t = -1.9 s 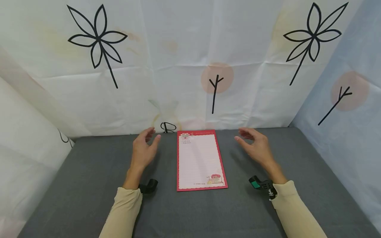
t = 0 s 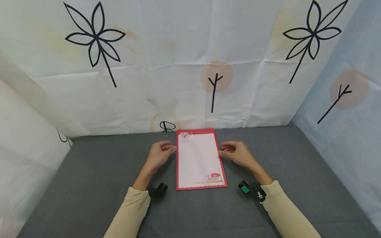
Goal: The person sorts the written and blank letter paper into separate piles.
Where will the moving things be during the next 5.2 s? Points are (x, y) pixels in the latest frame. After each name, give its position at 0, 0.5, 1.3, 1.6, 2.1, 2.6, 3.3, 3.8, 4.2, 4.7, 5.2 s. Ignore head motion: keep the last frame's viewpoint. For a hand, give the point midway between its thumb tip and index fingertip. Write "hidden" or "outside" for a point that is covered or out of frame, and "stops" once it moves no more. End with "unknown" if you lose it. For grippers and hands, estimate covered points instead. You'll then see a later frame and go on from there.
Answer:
left hand: (172, 145) (173, 145) (175, 147) (175, 148) (175, 148) (175, 148) (176, 150) (178, 151) (178, 153) (177, 152) (175, 150)

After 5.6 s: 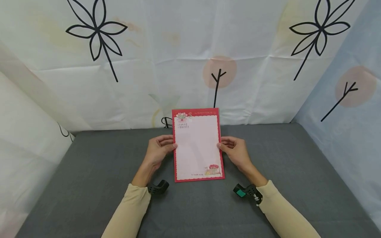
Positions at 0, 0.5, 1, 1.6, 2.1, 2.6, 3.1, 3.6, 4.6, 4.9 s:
red-bordered letter sheet: (198, 145) (198, 137) (199, 131) (198, 134) (197, 134) (197, 132) (197, 135) (197, 136) (198, 143) (199, 144)
stack of letter paper with green-bordered sheet: (198, 145) (198, 137) (199, 131) (198, 134) (197, 134) (197, 132) (197, 135) (197, 136) (198, 143) (199, 144)
left hand: (174, 142) (173, 136) (172, 132) (172, 135) (172, 139) (173, 141) (173, 141) (173, 141) (174, 146) (175, 147)
right hand: (218, 143) (220, 138) (224, 134) (221, 136) (221, 136) (221, 138) (221, 137) (221, 137) (221, 144) (221, 145)

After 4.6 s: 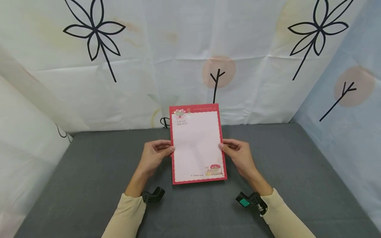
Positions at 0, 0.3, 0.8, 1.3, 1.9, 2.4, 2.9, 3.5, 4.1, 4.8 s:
red-bordered letter sheet: (197, 143) (198, 144) (197, 143) (198, 143) (199, 143) (200, 143) (199, 144) (200, 144) (203, 143) (208, 142)

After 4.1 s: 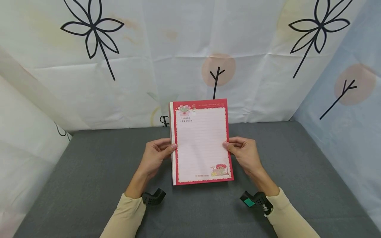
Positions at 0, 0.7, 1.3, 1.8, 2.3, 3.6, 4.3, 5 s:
red-bordered letter sheet: (203, 141) (208, 141) (225, 138) (236, 138) (241, 141) (254, 148) stops
white letter sheet with green sprigs: hidden (175, 142) (184, 140) (187, 138) stops
stack of letter paper with green-bordered sheet: (199, 141) (196, 142) (189, 140) stops
left hand: (175, 143) (173, 143) (168, 142) (165, 141) stops
right hand: (223, 143) (227, 142) (243, 138) (255, 138) (261, 140) (273, 147) (276, 145) (266, 138)

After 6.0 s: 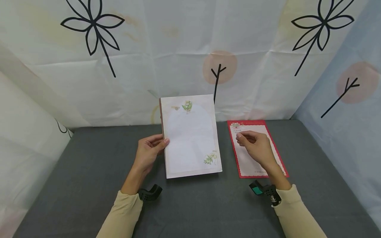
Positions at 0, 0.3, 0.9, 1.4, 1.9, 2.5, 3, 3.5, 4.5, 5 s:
right hand: (237, 136) (226, 138) (219, 139) (218, 139) stops

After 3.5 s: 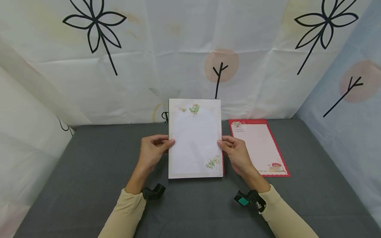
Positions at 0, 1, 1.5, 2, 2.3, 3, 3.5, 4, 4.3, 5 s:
white letter sheet with green sprigs: (195, 138) (195, 139) (194, 138) (193, 137) (193, 135) (192, 134) (194, 135) (188, 136) (174, 132) (150, 134)
stack of letter paper with green-bordered sheet: (196, 138) (196, 139) (196, 138) (197, 137) (197, 136) (196, 135) (199, 135) (208, 135) (212, 133) (207, 131)
left hand: (171, 140) (170, 141) (170, 140) (169, 138) (169, 137) (168, 136) (170, 137) (163, 136) (150, 134) (126, 135)
right hand: (216, 141) (217, 140) (218, 139) (219, 138) (218, 138) (218, 138) (220, 138) (223, 137) (227, 136) (229, 134)

